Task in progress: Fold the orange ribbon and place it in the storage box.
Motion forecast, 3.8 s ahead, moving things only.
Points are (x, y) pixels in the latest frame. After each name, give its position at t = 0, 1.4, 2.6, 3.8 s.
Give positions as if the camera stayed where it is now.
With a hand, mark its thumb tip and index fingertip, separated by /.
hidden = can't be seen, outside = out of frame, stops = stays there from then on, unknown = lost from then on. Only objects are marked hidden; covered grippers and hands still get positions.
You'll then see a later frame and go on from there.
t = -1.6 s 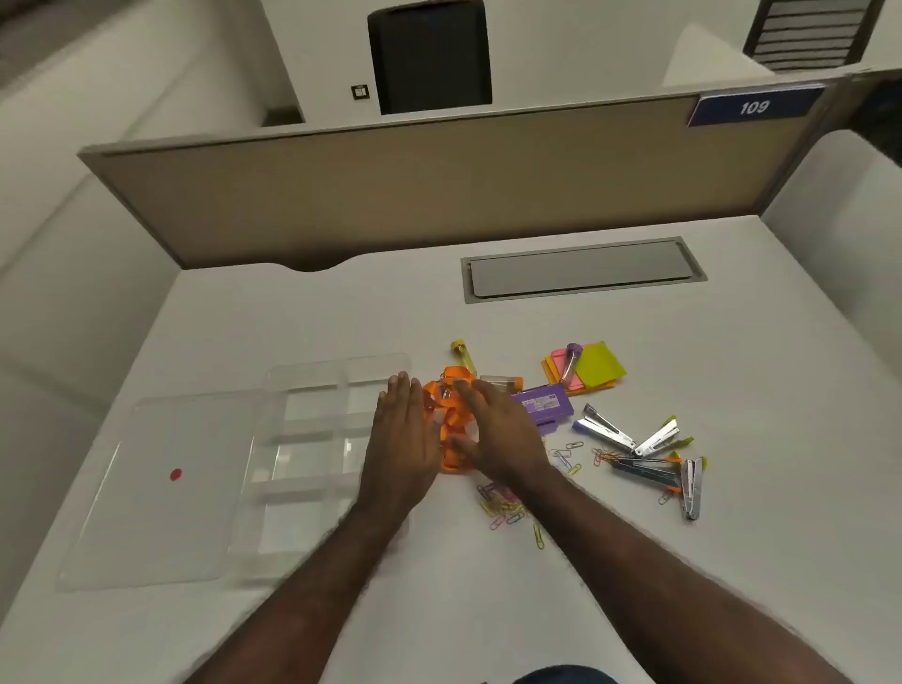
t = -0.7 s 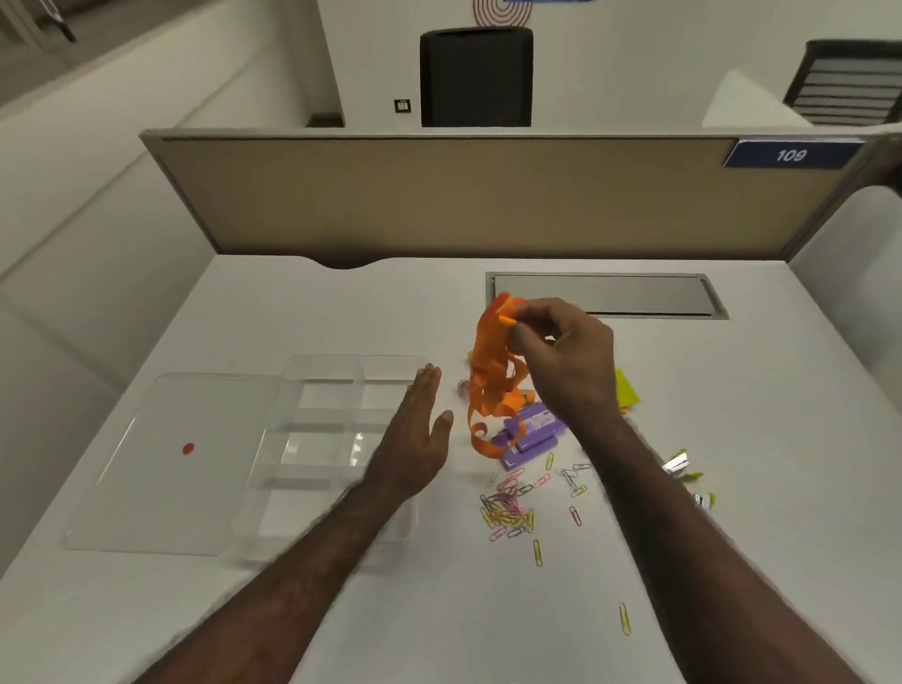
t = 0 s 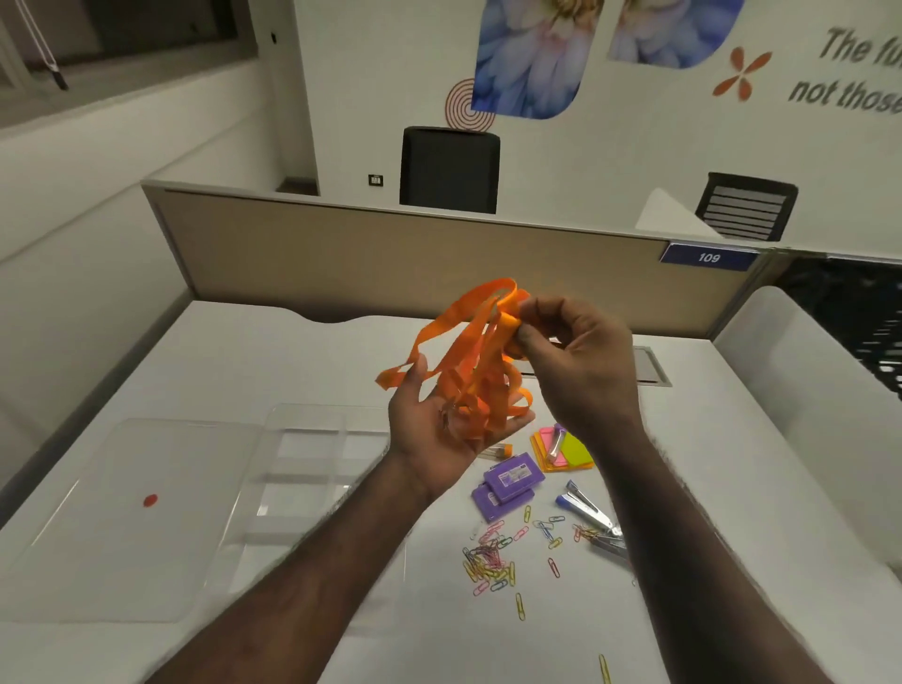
orange ribbon: (476, 364) (477, 437) (438, 434) (240, 540)
left hand: (431, 358)/(485, 364) (509, 392)/(490, 396) (458, 410)/(460, 392) (227, 531)/(219, 513)
right hand: (518, 320)/(516, 309) (505, 397)/(498, 383) (424, 470)/(422, 413) (232, 544)/(252, 541)

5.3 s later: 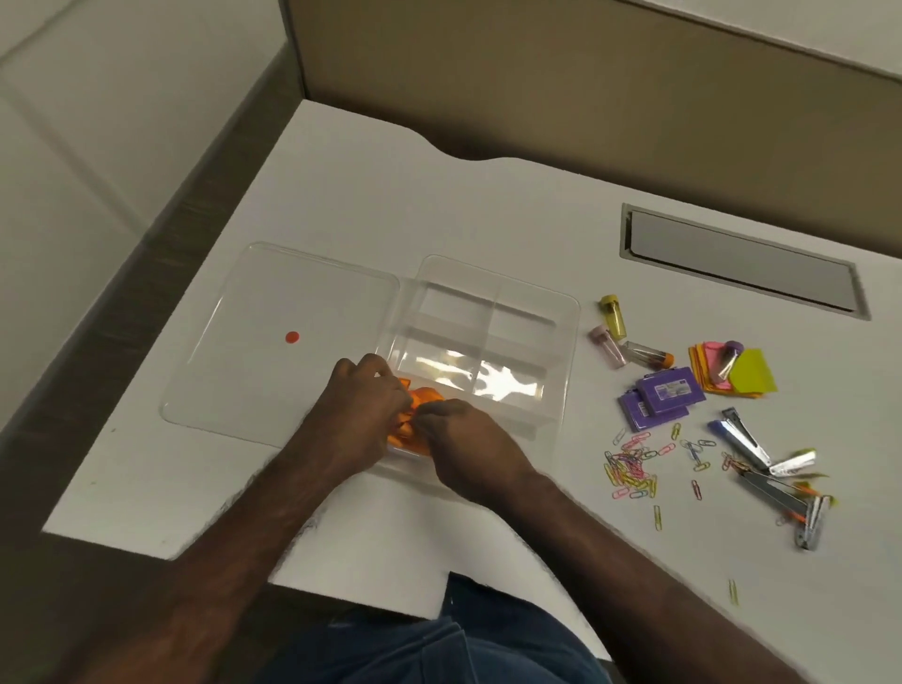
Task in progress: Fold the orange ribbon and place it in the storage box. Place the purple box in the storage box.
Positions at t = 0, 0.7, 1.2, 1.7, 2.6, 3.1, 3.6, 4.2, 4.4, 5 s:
purple box with grey back: (671, 389) (661, 390) (650, 388) (673, 394) (607, 440) (608, 440) (620, 446) (604, 454) (571, 445) (472, 367)
purple box with grey back: (647, 412) (647, 412) (647, 412) (647, 412) (651, 413) (729, 405) (721, 440) (644, 433) (605, 420) (478, 360)
left hand: (396, 414)/(411, 392) (608, 436)/(619, 413) (654, 443)/(645, 426) (680, 418)/(679, 423) (635, 437)/(624, 436) (637, 438)/(622, 437) (661, 443)/(645, 441) (617, 427)/(623, 421) (578, 410)/(586, 403) (462, 360)/(450, 331)
right hand: (428, 438)/(410, 429) (647, 412)/(677, 381) (665, 410)/(683, 384) (733, 405)/(711, 398) (655, 434)/(646, 389) (727, 417)/(740, 369) (714, 448)/(747, 409) (649, 441)/(673, 405) (626, 422)/(638, 393) (505, 365)/(518, 350)

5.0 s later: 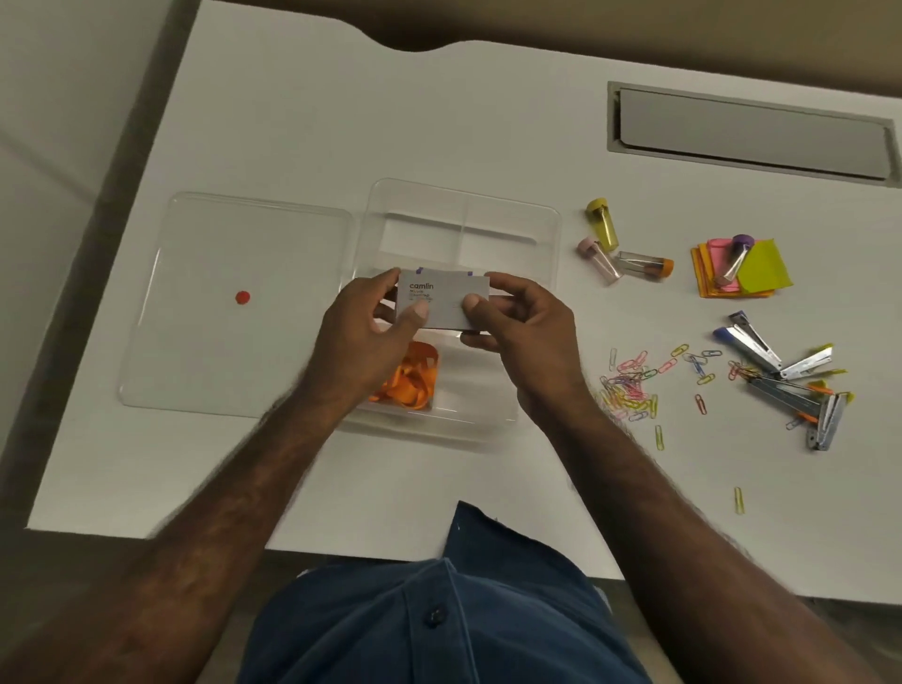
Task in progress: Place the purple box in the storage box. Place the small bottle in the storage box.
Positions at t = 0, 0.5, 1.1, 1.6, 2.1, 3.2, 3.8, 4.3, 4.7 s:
purple box with grey back: (443, 305) (385, 298) hidden hidden hidden hidden hidden hidden hidden
purple box with grey back: (443, 298) (390, 293) (407, 302) stops
small bottle with pink cap: (598, 260) (598, 260) (598, 260) (598, 260) (598, 260) (575, 297) (599, 280) (578, 282) (559, 284)
small bottle with orange cap: (644, 265) (644, 265) (644, 265) (644, 265) (644, 265) (642, 267) (666, 290) (623, 280) (602, 276)
left hand: (420, 301)/(405, 269) (378, 319)/(355, 260) (405, 308)/(389, 264) (580, 308)/(569, 274) (651, 310)/(635, 279) (629, 296)/(617, 295) (658, 287)/(641, 273) (638, 291)/(631, 278) (618, 287)/(608, 277)
right hand: (469, 300)/(486, 280) (394, 283)/(424, 268) (449, 280)/(463, 268) (603, 299)/(612, 288) (607, 277)/(616, 264) (658, 282)/(665, 252) (685, 293)/(684, 262) (653, 253)/(649, 235) (605, 243)/(614, 227)

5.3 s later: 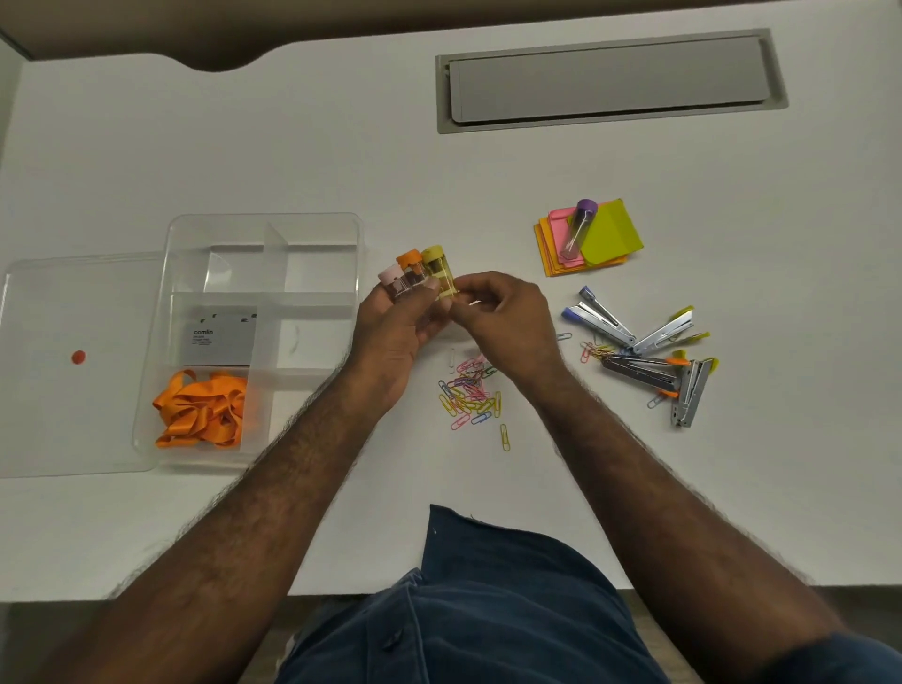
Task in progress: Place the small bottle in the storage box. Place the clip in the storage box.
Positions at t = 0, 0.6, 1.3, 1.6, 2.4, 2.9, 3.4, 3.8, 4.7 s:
small bottle with pink cap: (396, 283) (400, 298) (307, 280) (207, 248) hidden hidden (208, 268) stops
small bottle with orange cap: (416, 272) (417, 284) (318, 266) (213, 236) (249, 256) (254, 261) (254, 261) (254, 261) hidden
small bottle with yellow cap: (440, 272) (443, 291) (347, 273) (246, 249) (248, 259) stops
small bottle with purple cap: (578, 230) (583, 219) (411, 266) (279, 257) (242, 258) (236, 260) stops
left hand: (435, 288)/(431, 274) (448, 310)/(433, 293) (327, 294)/(327, 277) (221, 263)/(223, 248) (196, 245)/(176, 255) (187, 259)/(194, 243) (318, 310)/(324, 293) (472, 356)/(471, 341) (569, 321)/(564, 331)
right hand: (447, 297)/(455, 284) (576, 221)/(604, 219) (381, 281)/(399, 270) (231, 266)/(264, 255) (209, 252)/(253, 232) (221, 282)/(250, 266) (348, 331)/(375, 313) (523, 361)/(547, 341) (596, 314)/(607, 298)

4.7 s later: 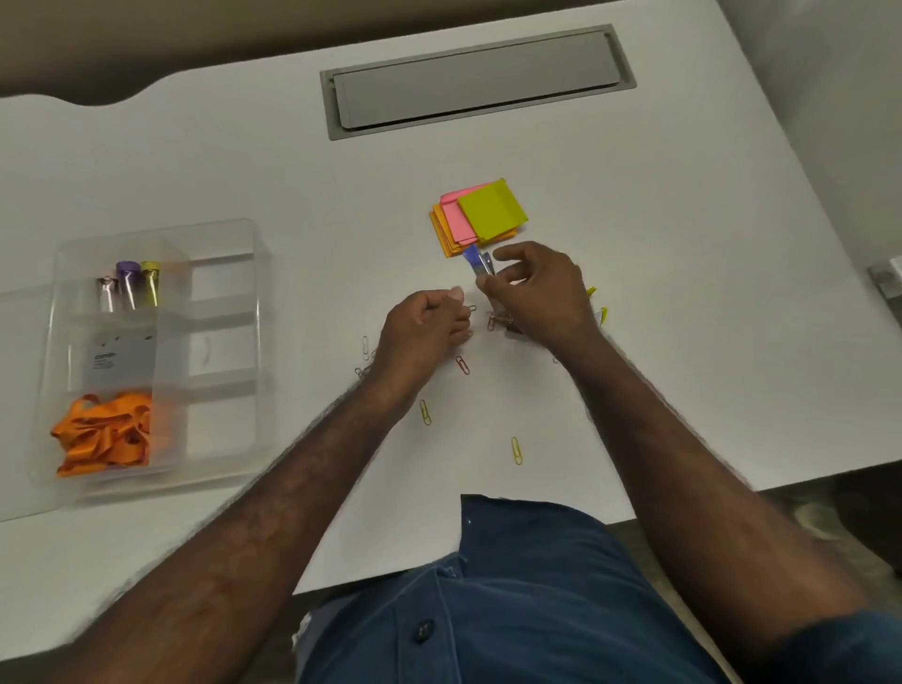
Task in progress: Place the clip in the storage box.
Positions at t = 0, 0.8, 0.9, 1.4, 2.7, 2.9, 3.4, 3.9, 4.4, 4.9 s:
blue-tipped metal stapler: (482, 271) (451, 318) (455, 321) (477, 328) (427, 341) (428, 342) (418, 343) (431, 337) (419, 344) (395, 352)
yellow-tipped metal stapler: (602, 317) (602, 317) (592, 330) (581, 328) (450, 352) (451, 355) (442, 358) (455, 349) (443, 356) (423, 364)
orange-tipped metal stapler: (516, 333) (516, 333) (516, 333) (516, 333) (536, 353) (535, 354) (536, 355) (487, 345) (463, 359) (442, 362)
yellow-tipped metal stapler: (591, 292) (591, 292) (591, 292) (591, 292) (591, 292) (591, 292) (591, 292) (591, 292) (591, 292) (561, 284)
left hand: (455, 285)/(459, 299) (477, 306)/(482, 314) (478, 309)/(482, 316) (507, 308)/(513, 325) (472, 335)/(471, 341) (472, 337)/(471, 343) (463, 342)/(463, 348) (470, 317)/(481, 329) (469, 338)/(463, 338) (445, 344)/(439, 341)
right hand: (482, 276)/(493, 263) (560, 338)/(605, 296) (561, 348)/(611, 303) (569, 345)/(600, 315) (554, 346)/(552, 341) (521, 334)/(565, 316) (529, 340)/(562, 318) (485, 335)/(506, 310) (528, 298)/(550, 296) (545, 298)/(585, 278)

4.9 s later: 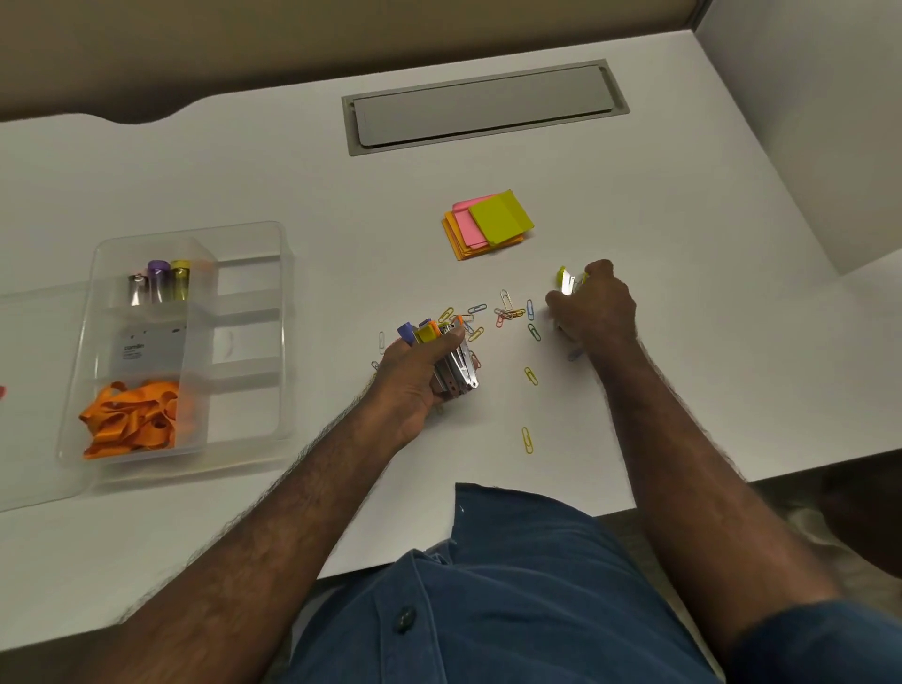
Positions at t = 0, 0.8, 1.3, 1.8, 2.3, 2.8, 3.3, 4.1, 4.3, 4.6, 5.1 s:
blue-tipped metal stapler: (414, 341) (281, 343) (184, 261) (133, 224) (128, 239) (154, 227) (137, 230) (128, 220) (126, 219) (113, 221) (124, 226)
yellow-tipped metal stapler: (440, 355) (306, 350) (210, 273) (161, 239) (157, 252) (177, 237) (162, 244) (168, 232) (157, 233) (144, 235) (157, 241)
orange-tipped metal stapler: (458, 353) (329, 350) (225, 276) (171, 242) (166, 252) (210, 235) (207, 230) (197, 234) (205, 240) (221, 253) (219, 266)
yellow-tipped metal stapler: (568, 286) (348, 337) (237, 272) (212, 244) (201, 278) stops
left hand: (462, 334)/(456, 333) (322, 328)/(330, 327) (231, 260)/(237, 260) (179, 223)/(172, 228) (168, 232)/(168, 241) (188, 221)/(192, 233) (169, 232)/(166, 234) (178, 227)/(175, 229) (159, 220)/(143, 219) (145, 219)/(129, 217) (159, 227)/(156, 230)
right hand: (554, 298)/(590, 281) (357, 340)/(355, 310) (245, 279)/(268, 253) (244, 253)/(237, 228) (201, 245)/(214, 232) (225, 251)/(227, 230) (210, 242)/(223, 202) (205, 245)/(212, 227) (220, 247)/(221, 235) (242, 259)/(245, 244) (209, 237)/(221, 225)

